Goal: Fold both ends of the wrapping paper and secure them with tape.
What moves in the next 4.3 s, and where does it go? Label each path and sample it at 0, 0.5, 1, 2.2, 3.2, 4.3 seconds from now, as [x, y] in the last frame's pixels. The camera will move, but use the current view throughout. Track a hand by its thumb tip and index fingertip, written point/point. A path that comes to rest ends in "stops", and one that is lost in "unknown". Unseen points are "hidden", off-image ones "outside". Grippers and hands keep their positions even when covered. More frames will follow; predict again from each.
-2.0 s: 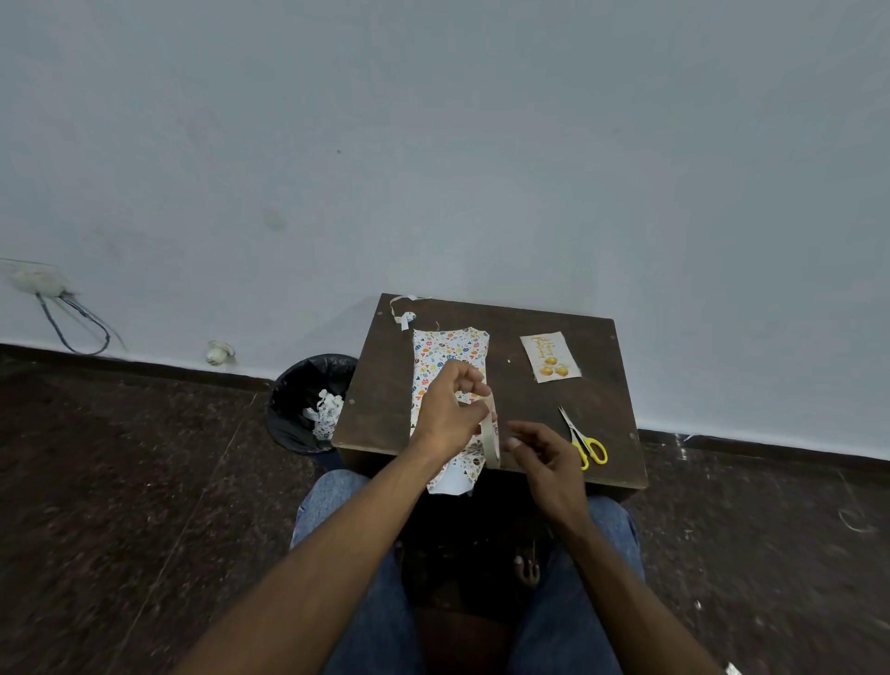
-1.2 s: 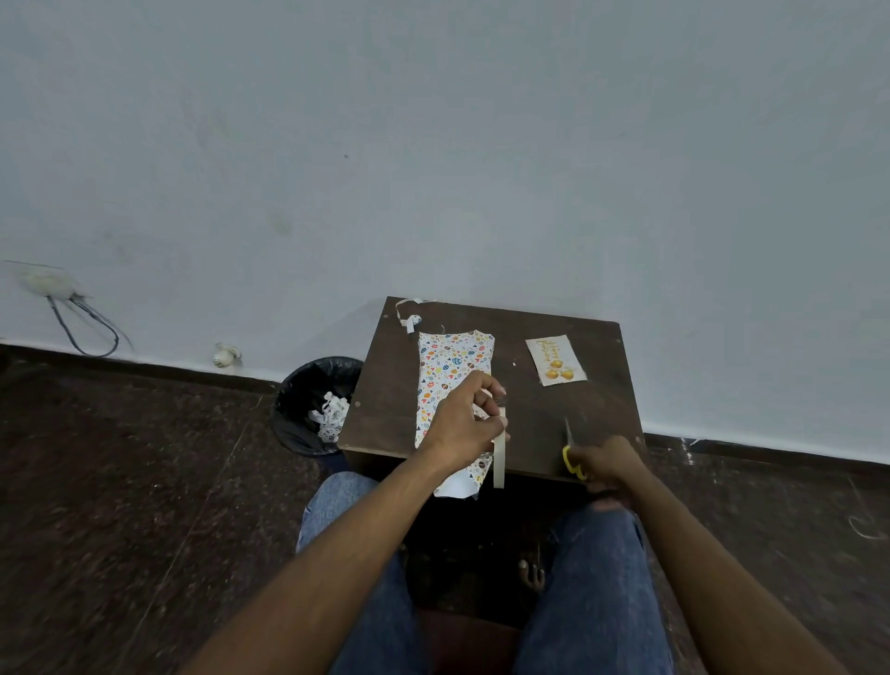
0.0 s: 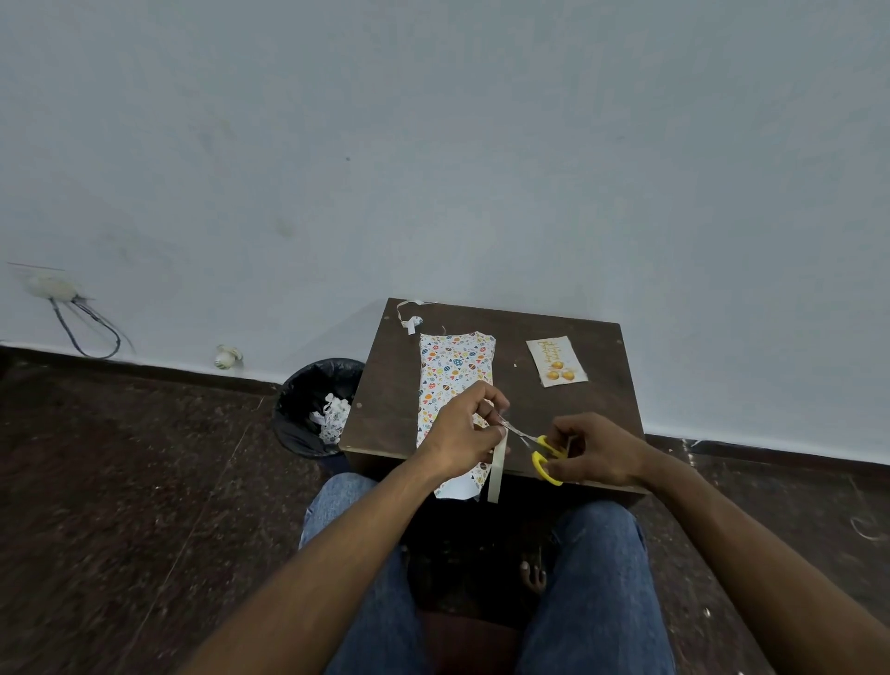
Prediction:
yellow-handled scissors: [535, 447] [538, 451] [572, 445] stops
roll of clear tape: [496, 465] [497, 469] [497, 467] [507, 429] [580, 409] [580, 409]
left hand: [495, 427]/[502, 410] [496, 434]/[505, 410] [496, 432]/[501, 399] [503, 416]/[466, 351] [461, 438]/[483, 398] [422, 440]/[435, 394]
right hand: [541, 463]/[554, 459] [543, 469]/[556, 466] [573, 460]/[594, 474] [490, 465]/[515, 469] [570, 431]/[571, 420] [499, 444]/[496, 454]

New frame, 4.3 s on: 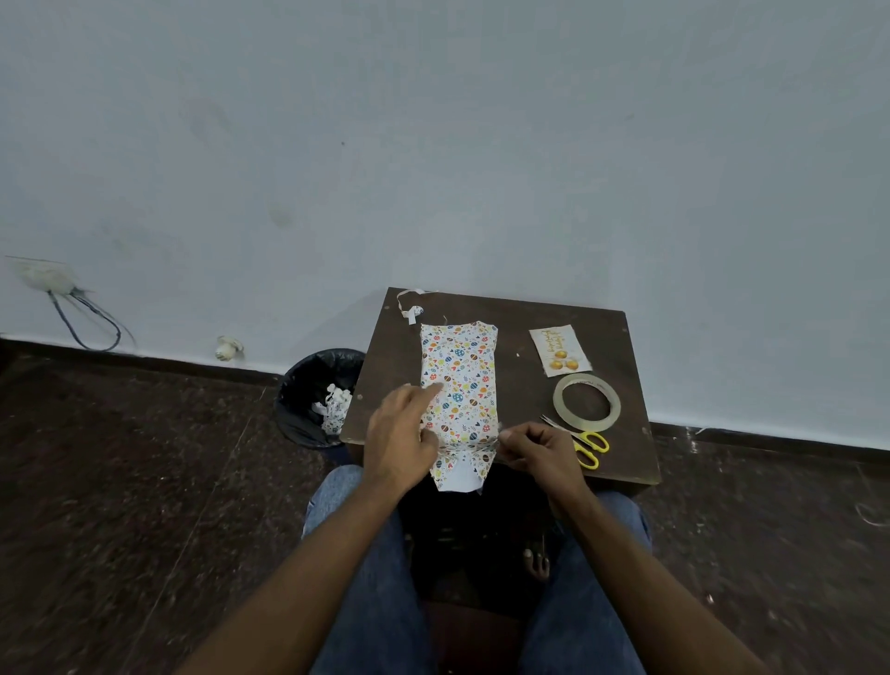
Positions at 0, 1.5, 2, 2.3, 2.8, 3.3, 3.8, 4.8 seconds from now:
left hand: [424, 433]/[437, 386] [444, 467]/[437, 430] [444, 444]/[439, 431] [447, 429]/[438, 430] [445, 424]/[440, 436] [446, 425]/[440, 434] [446, 462]/[455, 432] [439, 487]/[459, 435]
right hand: [502, 436]/[498, 446] [489, 435]/[485, 437] [487, 418]/[484, 419] [490, 410]/[486, 413] [488, 453]/[486, 462] [473, 468]/[483, 474] [475, 460]/[484, 473] [483, 422]/[477, 440]

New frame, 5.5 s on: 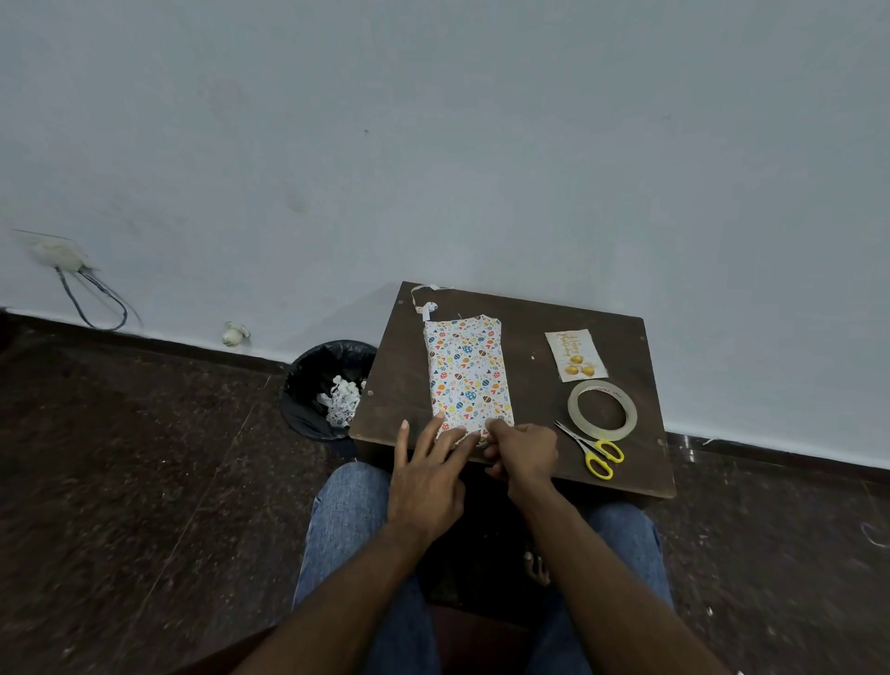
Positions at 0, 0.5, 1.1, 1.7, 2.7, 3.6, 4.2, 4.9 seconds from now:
roll of clear tape: [602, 411] [602, 411] [602, 411] [602, 411] [580, 396] [521, 404] [511, 420] [507, 419]
left hand: [451, 488]/[469, 440] [451, 490]/[469, 439] [451, 490]/[469, 440] [450, 489]/[470, 438] [462, 452]/[470, 440] [487, 409]/[488, 410] [491, 414]/[492, 416] [504, 404]/[507, 399]
right hand: [490, 422]/[490, 441] [486, 419]/[490, 442] [488, 423]/[494, 453] [495, 436]/[508, 450] [573, 419]/[568, 419] [506, 434]/[509, 427] [504, 431]/[506, 396] [507, 423]/[506, 398]

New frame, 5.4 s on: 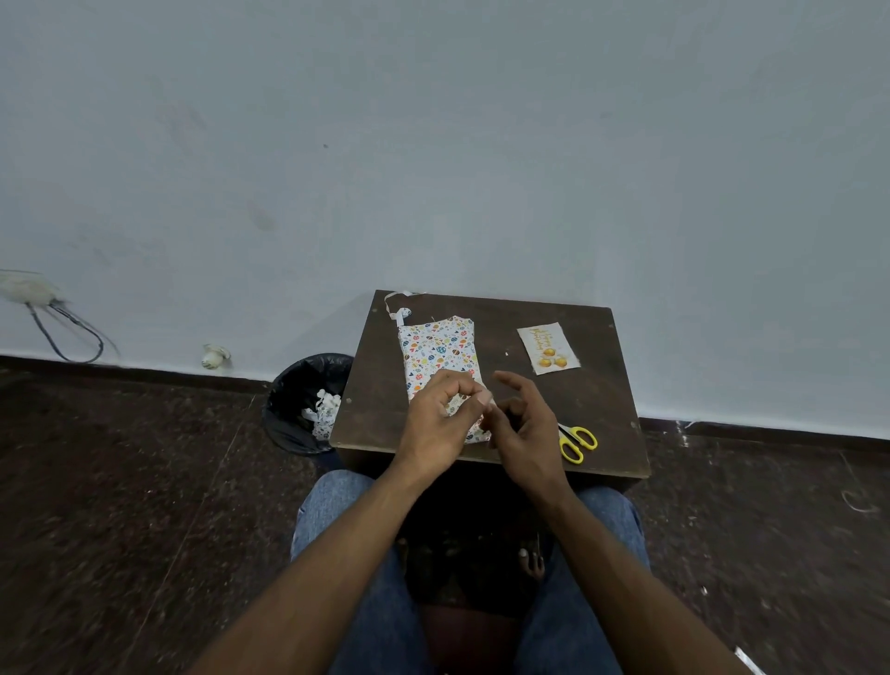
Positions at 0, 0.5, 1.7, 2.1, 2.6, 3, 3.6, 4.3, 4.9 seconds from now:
yellow-handled scissors: [569, 437] [569, 437] [544, 429] [547, 429] [530, 434] [526, 429] [532, 432] [567, 427] [572, 428]
roll of clear tape: [478, 408] [480, 405] [485, 433] [484, 450] [484, 452] [488, 455] [488, 452] [495, 452] [496, 412]
left hand: [485, 394]/[487, 401] [486, 400]/[475, 377] [482, 396]/[485, 374] [487, 409]/[491, 388] [487, 415]/[493, 390] [490, 417]/[496, 394] [489, 417]/[494, 378] [496, 416]/[502, 377] [484, 395]/[467, 342]
right hand: [482, 401]/[490, 373] [480, 415]/[490, 378] [545, 436]/[548, 451] [551, 446]/[557, 448] [535, 453]/[548, 447] [533, 449]/[548, 440] [536, 451]/[550, 445] [571, 441]/[578, 447] [489, 449]/[505, 448]

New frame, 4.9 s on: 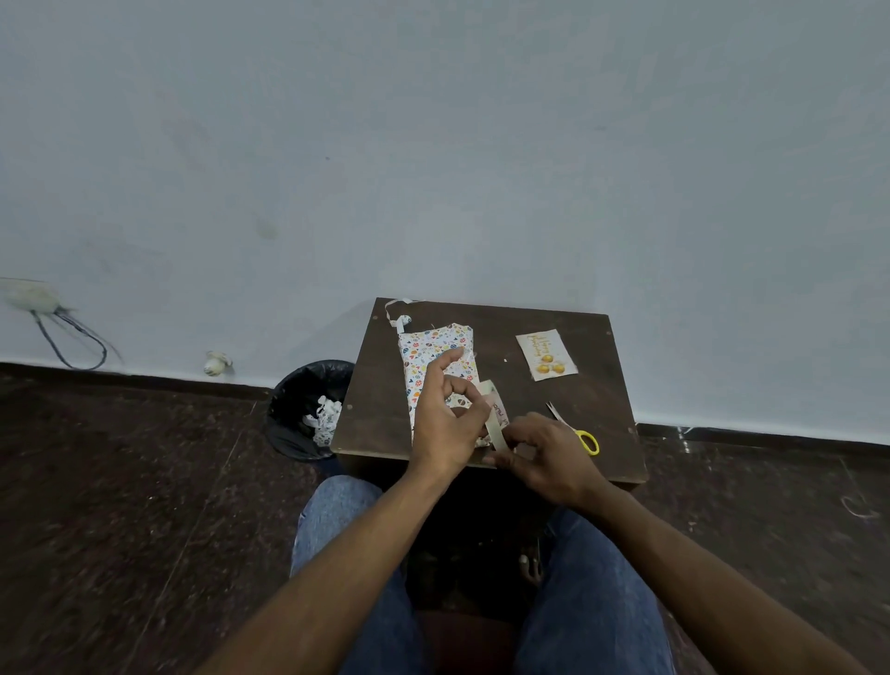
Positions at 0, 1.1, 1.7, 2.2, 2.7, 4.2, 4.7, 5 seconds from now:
roll of clear tape: [494, 418] [534, 411] stops
left hand: [483, 401]/[466, 349] [443, 434]/[457, 401] [447, 441]/[462, 414] [434, 430]/[416, 405] [434, 430]/[413, 412] stops
right hand: [487, 454]/[503, 454] [517, 436]/[524, 427] [465, 417]/[462, 428] [455, 440]/[455, 449] [440, 436]/[444, 444] [440, 431]/[445, 459] [443, 438]/[454, 467] [458, 445]/[462, 458]

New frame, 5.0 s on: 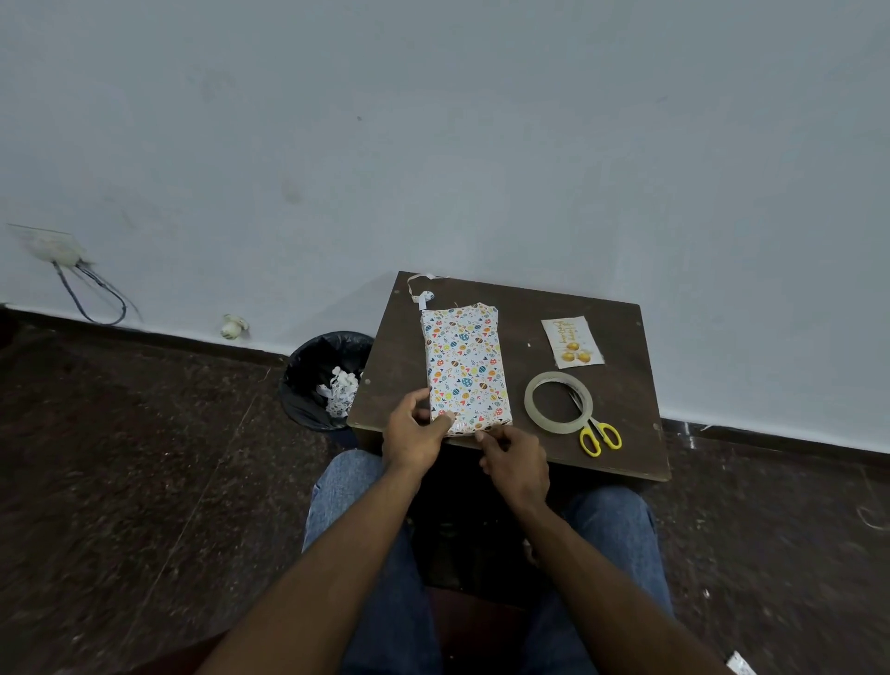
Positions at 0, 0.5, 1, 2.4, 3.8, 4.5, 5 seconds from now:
roll of clear tape: [558, 402] [558, 402] [558, 401] [521, 406] [512, 409] stops
left hand: [453, 413]/[434, 392] [448, 418]/[431, 380] [445, 407]/[439, 380] [484, 395]/[487, 396] [488, 398]/[497, 400] [492, 405]/[500, 402] [489, 410]/[499, 404]
right hand: [478, 429]/[481, 442] [496, 426]/[503, 414] [546, 434]/[552, 423] [508, 443]/[510, 436] [493, 445]/[490, 433] stops

